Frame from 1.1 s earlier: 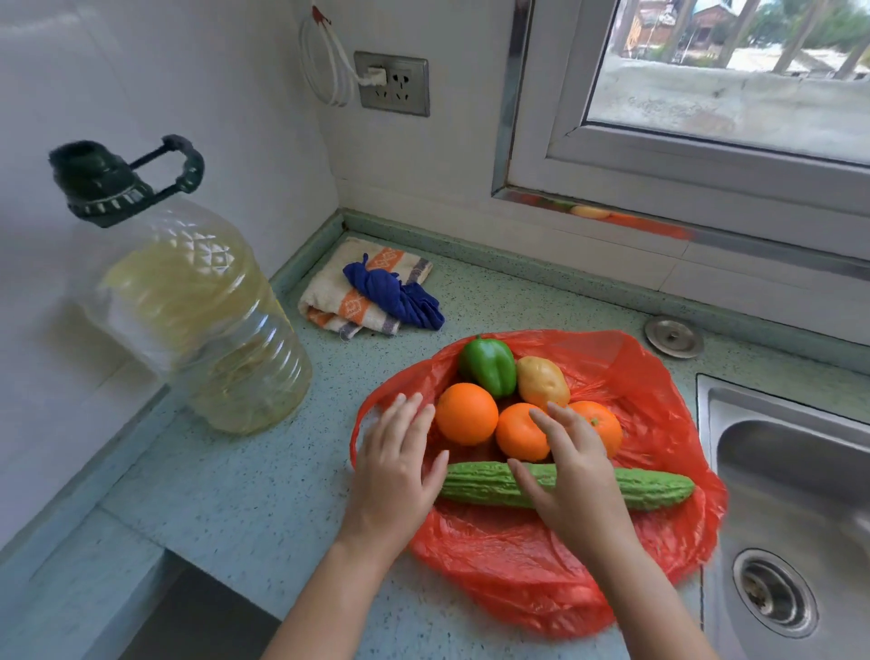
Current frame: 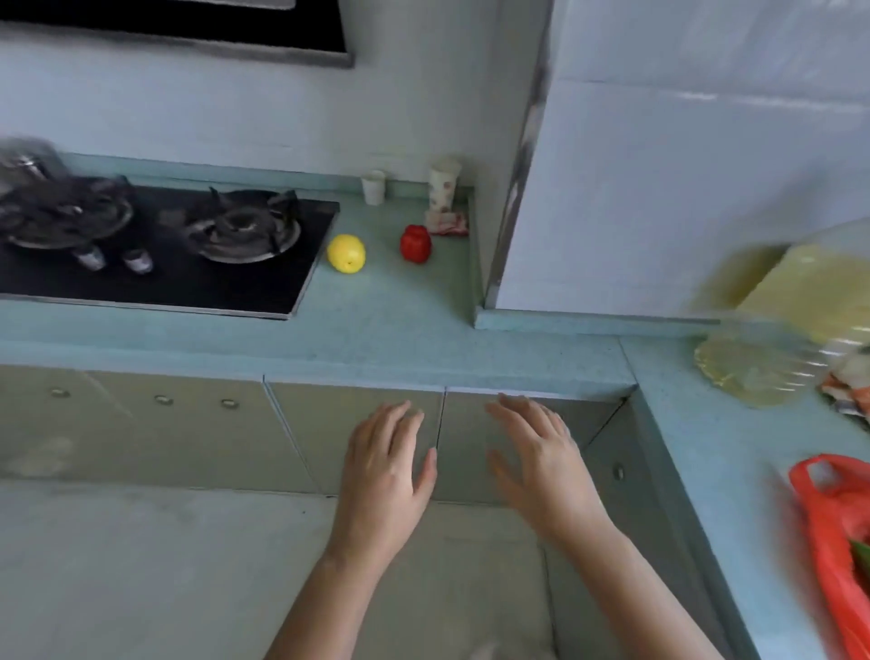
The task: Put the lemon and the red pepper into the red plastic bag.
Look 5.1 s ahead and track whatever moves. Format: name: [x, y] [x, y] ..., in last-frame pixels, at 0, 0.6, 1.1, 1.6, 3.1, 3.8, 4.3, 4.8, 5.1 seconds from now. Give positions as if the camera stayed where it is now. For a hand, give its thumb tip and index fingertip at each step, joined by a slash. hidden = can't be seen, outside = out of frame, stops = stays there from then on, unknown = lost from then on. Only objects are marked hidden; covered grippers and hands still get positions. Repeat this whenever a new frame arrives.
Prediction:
yellow lemon: [347, 253] [347, 253] [347, 253] [347, 253] [359, 253] [358, 247] [357, 207] [359, 250] [396, 292]
red bell pepper: [416, 244] [416, 244] [416, 244] [416, 244] [415, 239] [412, 237] [407, 215] [399, 285] [434, 349]
left hand: [428, 443]/[416, 414] [289, 372]/[285, 353] [247, 259]/[249, 251] [299, 226]/[308, 224] [371, 244]/[366, 231] [370, 239]/[362, 227] [365, 208]/[363, 187] [359, 249]/[376, 229] [381, 288]/[423, 278]
right hand: [492, 448]/[489, 411] [353, 364]/[353, 331] [321, 260]/[327, 235] [354, 245]/[373, 226] [404, 232]/[417, 225] [398, 236]/[415, 219] [391, 217]/[410, 192] [372, 278]/[404, 256] [401, 330]/[446, 314]

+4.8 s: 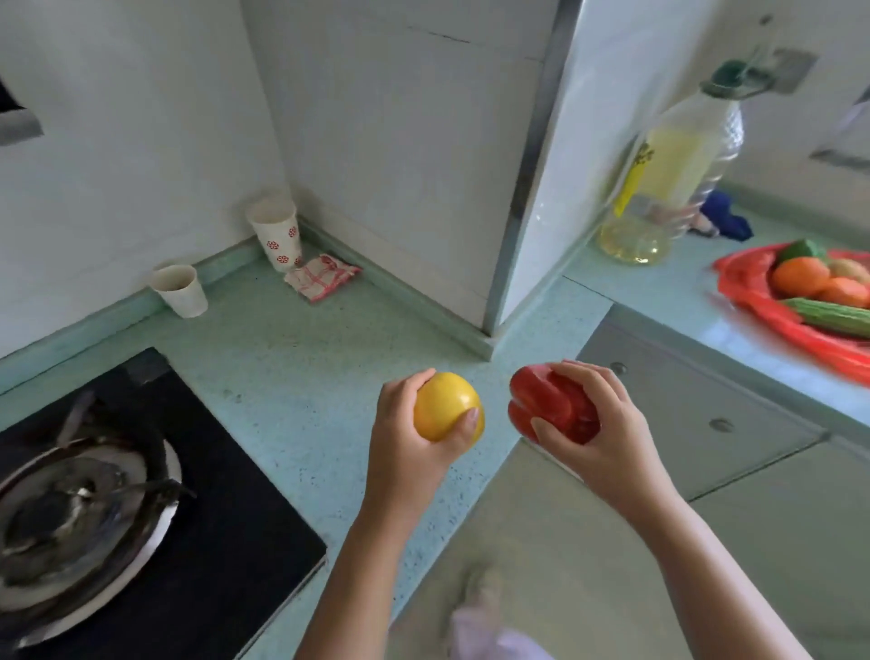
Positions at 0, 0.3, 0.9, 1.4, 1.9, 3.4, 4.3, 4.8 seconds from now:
yellow lemon: [449, 408] [595, 418] outside outside outside outside outside outside
red bell pepper: [552, 404] [715, 436] outside outside outside outside outside outside
left hand: [481, 411]/[440, 365] [637, 435]/[588, 375] outside outside outside outside outside outside
right hand: [526, 427]/[540, 370] [688, 454]/[711, 396] outside outside outside outside outside outside

